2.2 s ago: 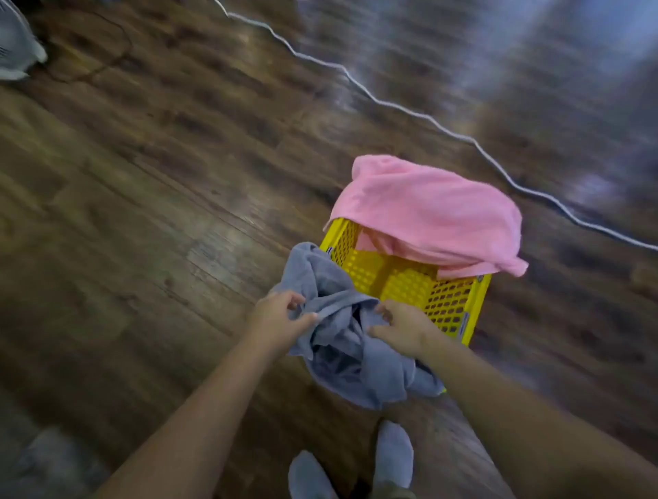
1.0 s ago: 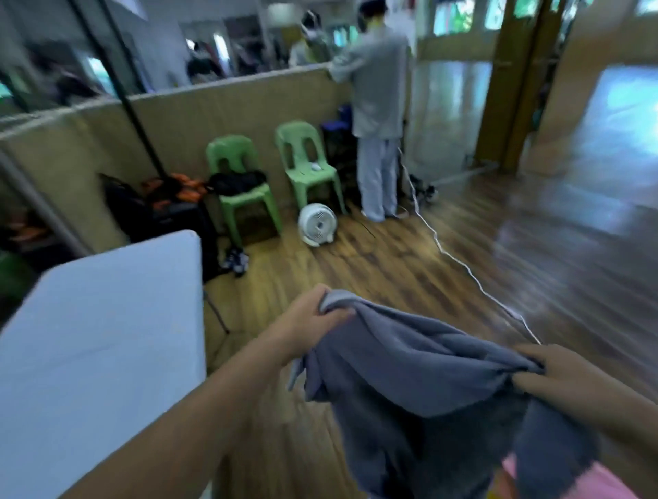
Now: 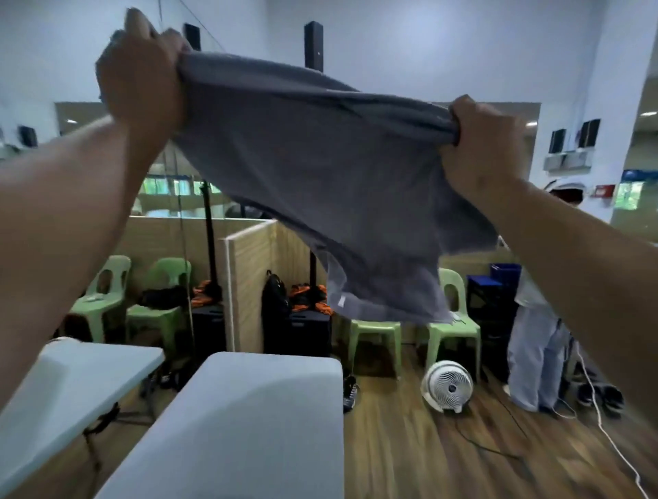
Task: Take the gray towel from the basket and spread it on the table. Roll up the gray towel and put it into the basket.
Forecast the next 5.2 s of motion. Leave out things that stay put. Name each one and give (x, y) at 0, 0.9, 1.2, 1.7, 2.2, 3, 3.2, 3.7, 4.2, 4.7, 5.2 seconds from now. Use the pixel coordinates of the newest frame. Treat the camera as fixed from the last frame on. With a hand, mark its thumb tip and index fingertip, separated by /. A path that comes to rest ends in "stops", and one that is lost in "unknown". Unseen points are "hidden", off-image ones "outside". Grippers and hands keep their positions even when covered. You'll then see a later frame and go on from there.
gray towel: (339, 180) outside outside outside outside outside outside outside outside outside outside
left hand: (177, 56)/(173, 51) outside unknown
right hand: (458, 141)/(454, 132) outside unknown

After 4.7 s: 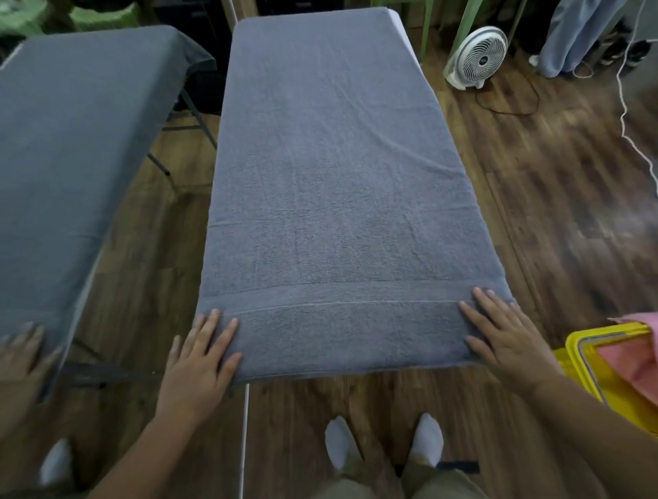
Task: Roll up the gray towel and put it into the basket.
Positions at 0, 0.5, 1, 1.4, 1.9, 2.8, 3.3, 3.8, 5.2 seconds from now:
gray towel: (337, 180) (338, 186) (339, 185) (338, 181) (336, 179) (335, 168) (336, 167) (336, 166) (335, 156)
left hand: (238, 352)/(232, 320) (318, 384)/(323, 333) (206, 381)/(215, 366) (205, 308)/(205, 297) (225, 340)/(234, 314) (200, 288)/(203, 275) (227, 307)/(228, 291) (214, 270)/(222, 267) (222, 272)/(226, 269)
right hand: (467, 334)/(465, 306) (367, 378)/(352, 338) (499, 350)/(494, 344) (498, 277)/(491, 274) (472, 315)/(455, 294) (491, 249)/(485, 249) (463, 282)/(449, 265) (486, 253)/(477, 245) (467, 252)/(460, 255)

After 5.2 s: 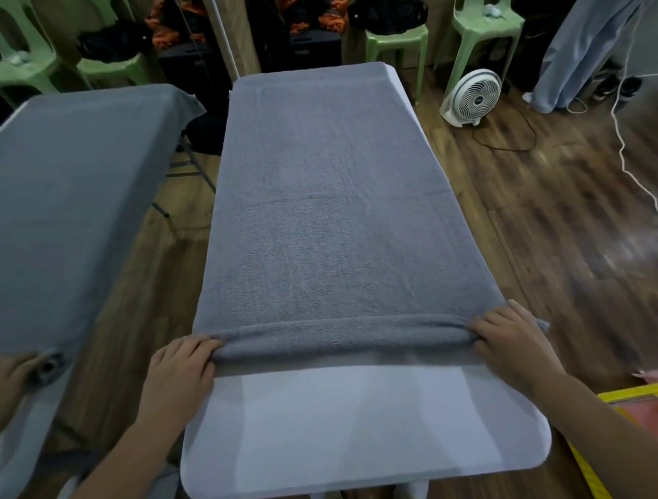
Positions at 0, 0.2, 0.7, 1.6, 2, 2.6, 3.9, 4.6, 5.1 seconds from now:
gray towel: (334, 221) (335, 235) (335, 220) (337, 224) (335, 226) (337, 222) (336, 253) (335, 247) (334, 247)
left hand: (210, 368)/(216, 358) (210, 374)/(219, 377) (228, 371)/(233, 351) (228, 348)/(227, 333) (209, 360)/(214, 346) (230, 341)/(230, 318) (213, 353)/(214, 359) (218, 344)/(225, 337) (227, 321)/(236, 313)
right hand: (483, 341)/(475, 341) (497, 358)/(499, 367) (477, 340)/(467, 325) (484, 313)/(482, 306) (492, 343)/(475, 320) (468, 321)/(458, 295) (474, 326)/(477, 331) (474, 332)/(470, 327) (452, 298)/(455, 294)

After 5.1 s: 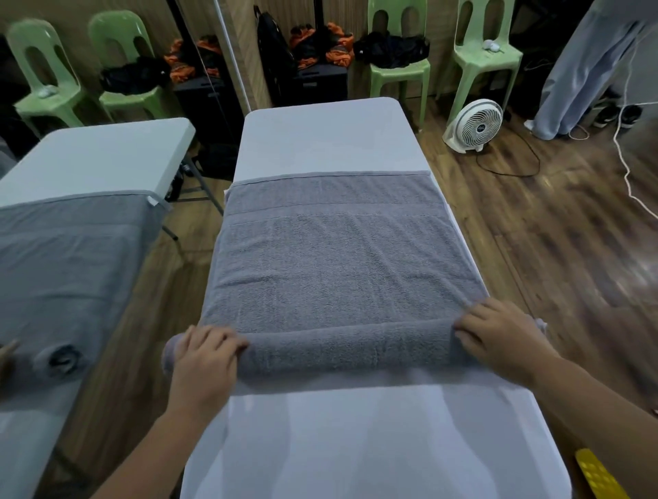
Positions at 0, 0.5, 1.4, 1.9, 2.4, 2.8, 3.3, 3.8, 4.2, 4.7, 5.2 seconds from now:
gray towel: (339, 280) (343, 297) (343, 306) (345, 304) (344, 315) (346, 326) (345, 313) (345, 332) (349, 344) (345, 324) (349, 299)
left hand: (232, 354)/(240, 346) (235, 371)/(239, 372) (231, 352)/(227, 362) (239, 380)/(242, 361) (244, 355)/(237, 354) (232, 377)/(234, 368) (241, 358)/(239, 341) (235, 338)/(230, 336) (239, 368)/(240, 361) (249, 337)/(241, 315) (319, 339)/(300, 354)
right hand: (460, 333)/(462, 328) (473, 358)/(486, 360) (464, 338)/(475, 345) (452, 373)/(447, 354) (446, 344)/(447, 337) (455, 362)/(456, 359) (442, 349)/(438, 326) (447, 319)/(443, 317) (453, 361)/(452, 353) (450, 327)/(441, 296) (390, 337)/(406, 336)

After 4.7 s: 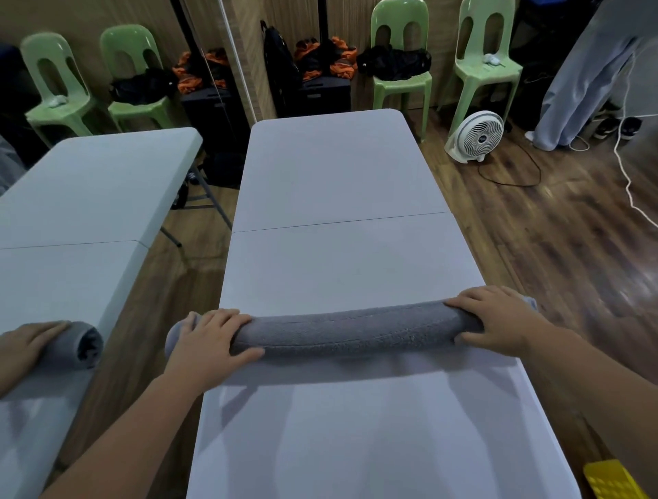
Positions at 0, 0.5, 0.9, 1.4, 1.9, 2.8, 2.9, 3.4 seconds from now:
gray towel: (352, 331) (356, 306) (354, 336) (363, 331) outside outside outside outside
left hand: (256, 344)/(248, 322) (326, 346)/(307, 361) (346, 363)/(338, 355) (330, 350)/(335, 297) (643, 372)/outside outside outside (653, 493)/(657, 492)
right hand: (457, 335)/(446, 304) (397, 345)/(413, 344) (370, 394)/(364, 318) (411, 363)/(386, 302) outside outside outside outside

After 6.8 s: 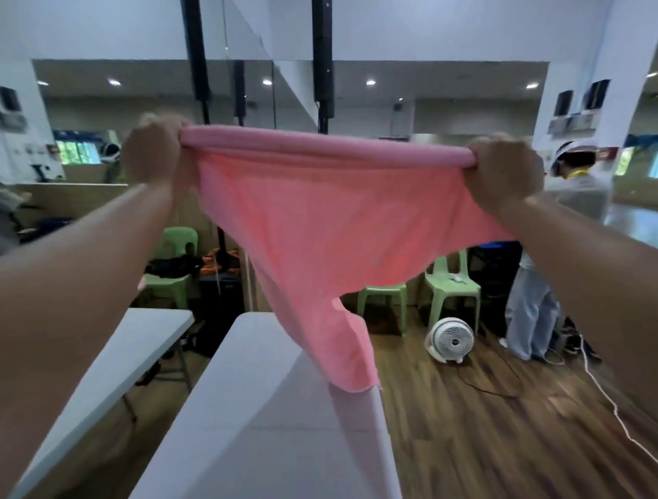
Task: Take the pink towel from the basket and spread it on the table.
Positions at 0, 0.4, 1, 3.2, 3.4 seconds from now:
pink towel: (324, 226) (313, 225) (303, 224) (275, 296) (270, 326)

